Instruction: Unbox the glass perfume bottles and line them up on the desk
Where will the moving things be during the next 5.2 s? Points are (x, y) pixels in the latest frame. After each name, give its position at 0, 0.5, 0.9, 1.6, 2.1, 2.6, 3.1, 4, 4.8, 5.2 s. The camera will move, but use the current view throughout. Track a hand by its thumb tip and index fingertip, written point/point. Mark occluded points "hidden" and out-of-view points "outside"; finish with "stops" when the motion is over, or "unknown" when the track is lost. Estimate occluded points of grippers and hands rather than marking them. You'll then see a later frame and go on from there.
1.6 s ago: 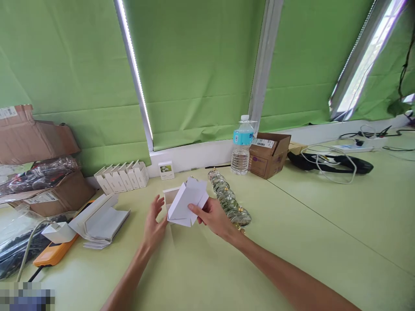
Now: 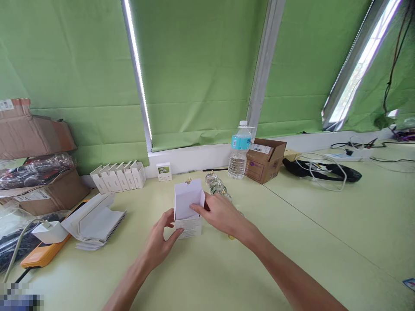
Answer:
white perfume box with red picture: (189, 225) (187, 221) (184, 218) (170, 209) (169, 207) stops
white folded card insert: (188, 200) (185, 210) (183, 208) hidden hidden hidden hidden hidden hidden hidden
round glass perfume bottle: (189, 186) (189, 186) (189, 186) (189, 186) (188, 187) (187, 188) (186, 201) (191, 218) stops
gold perfume cap: (187, 194) (187, 194) (187, 194) (187, 194) (187, 194) (184, 196) (184, 210) (189, 232) (188, 238) (188, 241)
left hand: (181, 228)/(180, 210) (181, 228)/(179, 210) (178, 225)/(176, 209) (166, 218)/(163, 206) (166, 217)/(163, 205) (165, 217)/(163, 205) (164, 216)/(162, 204) (157, 213)/(148, 202) (189, 226)/(185, 210) (188, 223)/(188, 216)
right hand: (193, 206)/(200, 210) (195, 200)/(193, 196) (196, 202)/(194, 204) (193, 203)/(191, 200) (188, 182)/(194, 175) (184, 186)/(189, 184) (186, 197)/(190, 198) (199, 228)/(198, 236) (205, 238)/(198, 243) (200, 223)/(194, 225)

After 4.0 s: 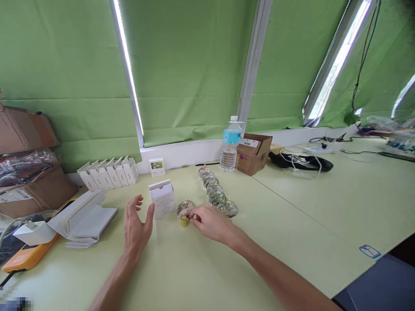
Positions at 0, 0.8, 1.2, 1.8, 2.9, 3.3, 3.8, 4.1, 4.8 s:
gold perfume cap: (184, 221) (184, 227) stops
left hand: (152, 206)/(143, 196) (184, 216)/(180, 203) (183, 214)/(183, 208) (183, 220)/(184, 213) stops
right hand: (194, 218)/(193, 225) (199, 227)/(193, 232) (194, 213)/(189, 215) (189, 206)/(185, 207) (190, 207)/(188, 212) stops

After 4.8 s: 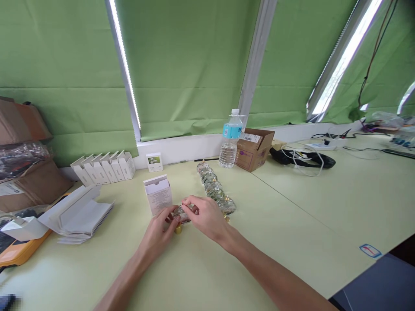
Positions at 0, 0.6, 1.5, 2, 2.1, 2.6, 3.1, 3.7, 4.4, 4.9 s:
gold perfume cap: (178, 229) (178, 229) (177, 226) (177, 225) (177, 222) (188, 200) (184, 207) stops
left hand: (179, 217)/(182, 210) (179, 217)/(181, 210) (175, 215)/(176, 208) (175, 215)/(177, 207) (176, 215)/(178, 208) (179, 221)/(181, 214) (179, 223)/(182, 214) (179, 222)/(182, 213) (172, 216)/(173, 211) (158, 205)/(147, 191)
right hand: (185, 206)/(185, 211) (187, 204)/(182, 201) (178, 229)/(179, 228) (176, 229)/(174, 227) (175, 226)/(174, 223) (189, 202)/(186, 197) (183, 210)/(181, 209) (184, 208)/(182, 214) (181, 220)/(186, 214) (180, 221)/(190, 221)

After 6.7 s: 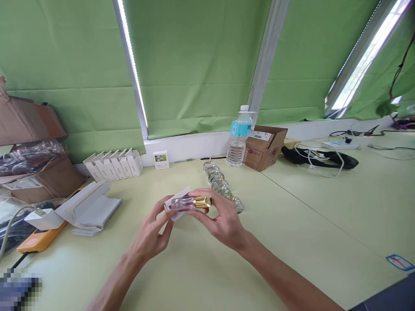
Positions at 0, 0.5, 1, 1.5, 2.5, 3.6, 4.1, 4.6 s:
round glass perfume bottle: (185, 205) (181, 207) (181, 215) (179, 215) (178, 212) hidden hidden hidden
gold perfume cap: (203, 201) (198, 213) (192, 216) (189, 217) (184, 212) hidden hidden hidden
left hand: (171, 220)/(182, 213) (174, 219)/(171, 199) (174, 223)/(177, 208) (173, 223)/(177, 209) (173, 222)/(173, 210) (174, 211)/(168, 200) (168, 208)/(164, 200) (166, 212)/(174, 205)
right hand: (192, 211)/(192, 195) (195, 213)/(187, 202) (186, 223)/(182, 211) (184, 224)/(183, 214) (187, 219)/(183, 212) (192, 207)/(195, 186) (190, 209)/(188, 200) (189, 211)/(182, 204)

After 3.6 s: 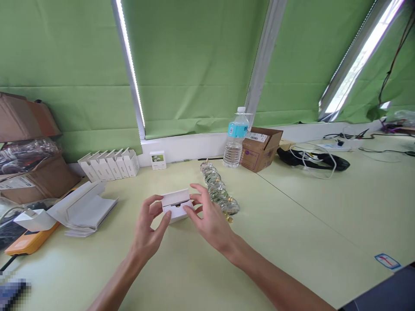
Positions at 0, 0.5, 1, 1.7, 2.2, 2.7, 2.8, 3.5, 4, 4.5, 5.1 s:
white perfume box with red picture: (177, 206) (175, 210) (174, 212) (176, 211) (177, 211) (177, 211) (177, 211) (175, 210) (173, 209) (173, 209) (175, 171)
left hand: (169, 212)/(164, 200) (164, 208)/(160, 201) (161, 213)/(169, 205) (166, 212)/(172, 202) (167, 214)/(172, 201) (165, 212)/(172, 201) (165, 212)/(171, 203) (164, 212)/(171, 201) (172, 224)/(173, 200) (173, 219)/(171, 208) (163, 210)/(163, 207)
right hand: (188, 207)/(191, 187) (186, 210)/(184, 200) (185, 211)/(178, 204) (186, 210)/(178, 201) (188, 208)/(179, 198) (190, 206)/(180, 198) (190, 206)/(181, 198) (179, 219)/(183, 190) (177, 226)/(177, 204) (181, 215)/(171, 196) (181, 174)/(175, 162)

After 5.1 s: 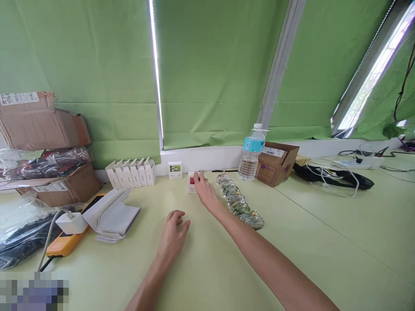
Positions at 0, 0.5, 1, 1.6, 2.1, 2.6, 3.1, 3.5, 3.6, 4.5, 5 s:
white perfume box with red picture: (194, 182) (186, 169) stops
white perfume box: (150, 171) (150, 171) (150, 171) (150, 169) (159, 181) (192, 207) (195, 210) stops
white folded card insert: hidden hidden hidden hidden hidden hidden (109, 207) (109, 207) (108, 204) (120, 197) (120, 196)
left hand: (189, 221)/(187, 217) (183, 212)/(184, 215) (182, 213)/(184, 216) (181, 213)/(183, 215) (173, 210)/(170, 205) (190, 220)/(187, 211) (182, 225)/(185, 209) (142, 206)/(143, 200) (131, 204)/(132, 198) (122, 208)/(121, 204) (123, 202)/(123, 197)
right hand: (202, 185)/(195, 173) (192, 174)/(187, 162) (184, 173)/(184, 160) (147, 175)/(150, 174) (157, 186)/(157, 188) (189, 254)/(181, 253) (195, 267)/(196, 284) (195, 272)/(197, 288) (195, 271)/(197, 288) (197, 275)/(196, 287) (197, 276)/(196, 286)

